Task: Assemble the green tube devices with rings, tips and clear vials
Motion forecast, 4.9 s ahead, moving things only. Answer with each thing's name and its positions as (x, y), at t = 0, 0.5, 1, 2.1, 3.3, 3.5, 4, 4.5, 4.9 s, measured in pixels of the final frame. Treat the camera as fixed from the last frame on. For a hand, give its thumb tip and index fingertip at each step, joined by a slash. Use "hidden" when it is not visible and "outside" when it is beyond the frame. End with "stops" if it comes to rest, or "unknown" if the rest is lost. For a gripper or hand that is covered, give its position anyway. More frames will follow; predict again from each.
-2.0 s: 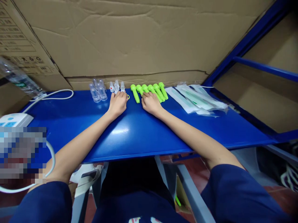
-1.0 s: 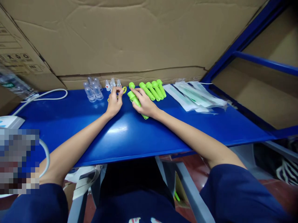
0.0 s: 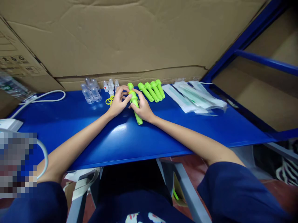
yellow ring: (131, 92) (131, 94) (131, 95) (130, 96) (126, 96) (126, 97) (130, 97) stops
right hand: (131, 104)/(130, 89) (131, 102)/(130, 90) (131, 103)/(131, 92) (128, 101)/(132, 96) (128, 103)/(130, 94) (128, 103)/(130, 95) (127, 102)/(132, 97) (128, 102)/(131, 96) (128, 101)/(131, 91)

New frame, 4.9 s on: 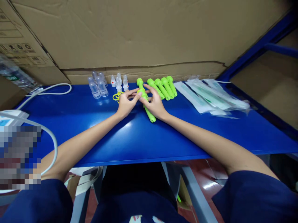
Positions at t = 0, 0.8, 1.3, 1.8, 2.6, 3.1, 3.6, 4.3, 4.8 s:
green plastic tube: (148, 107) (148, 106) (147, 105) (142, 103) stops
yellow ring: (141, 92) (143, 90) (142, 90) (140, 88) (141, 87) (135, 88) (138, 89) stops
left hand: (143, 93)/(140, 89) (141, 92)/(140, 90) (142, 92)/(137, 91) (137, 91)/(133, 89) (142, 92)/(139, 85) (139, 89)/(133, 86) (140, 89)/(137, 89) stops
right hand: (138, 97)/(141, 87) (138, 96)/(143, 88) (139, 95)/(144, 89) (135, 92)/(137, 90) (134, 95)/(140, 86) (132, 104)/(135, 87) stops

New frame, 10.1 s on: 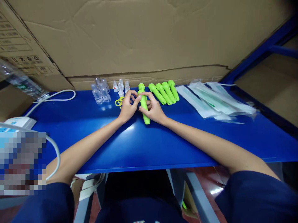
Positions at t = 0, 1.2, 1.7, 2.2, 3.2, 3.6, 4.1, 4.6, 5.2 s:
green plastic tube: (144, 107) (144, 106) (145, 101) (144, 106) (129, 109) (131, 108) (129, 106) (131, 104) (131, 101)
yellow ring: (142, 94) (142, 95) (143, 91) (141, 95) (128, 99) (133, 99) (130, 98) (131, 98) (128, 97)
left hand: (142, 96)/(138, 96) (141, 97)/(135, 94) (142, 96)/(137, 90) (142, 95)/(138, 93) (136, 92)/(134, 92) (136, 93)/(136, 91) (131, 91)/(131, 91) (131, 96)/(135, 94) (125, 90)/(126, 89)
right hand: (138, 109)/(139, 96) (134, 108)/(142, 92) (136, 106)/(142, 88) (137, 107)/(142, 92) (131, 119)/(137, 89) (131, 122)/(131, 96) (130, 119)/(130, 94) (133, 111)/(130, 96) (136, 108)/(136, 106)

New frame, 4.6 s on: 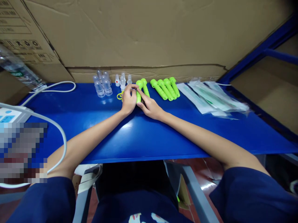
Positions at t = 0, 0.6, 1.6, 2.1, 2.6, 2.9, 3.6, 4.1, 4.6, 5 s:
green plastic tube: (159, 89) (159, 89) (159, 89) (159, 89) (158, 90) (156, 94) (154, 93) (146, 94) (144, 99) (145, 99)
left hand: (133, 90)/(137, 88) (127, 83)/(129, 83) (126, 93)/(128, 92) (127, 92)/(129, 91) (131, 84)/(132, 85) (134, 86)/(134, 84) (135, 85)/(134, 87) (133, 84)/(134, 88) (137, 90)/(138, 92) (140, 87)/(139, 89)
right hand: (136, 104)/(133, 89) (138, 103)/(138, 101) (139, 103)/(132, 97) (146, 97)/(143, 89) (158, 91)/(159, 90) (154, 95)/(158, 87) (151, 96)/(153, 84) (147, 98)/(144, 86) (144, 103)/(141, 91) (143, 104)/(140, 87)

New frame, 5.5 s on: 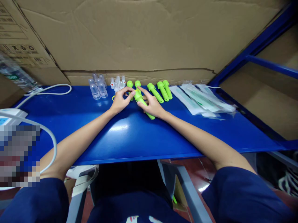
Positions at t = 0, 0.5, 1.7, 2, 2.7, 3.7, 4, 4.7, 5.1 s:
yellow ring: (136, 92) (137, 93) (137, 93) (137, 93) (141, 98) stops
left hand: (136, 91)/(135, 93) (138, 93)/(136, 93) (137, 91)/(135, 94) (137, 91)/(135, 95) (141, 94)/(136, 95) (140, 97)/(143, 95) (140, 96)/(139, 92) (139, 95)/(136, 93) (138, 96)/(136, 94)
right hand: (138, 102)/(138, 86) (135, 102)/(134, 87) (133, 105)/(138, 94) (134, 104)/(139, 94) (135, 102)/(143, 96) (135, 100)/(142, 94) (136, 99)/(143, 90) (136, 100)/(143, 90) (136, 100)/(143, 93)

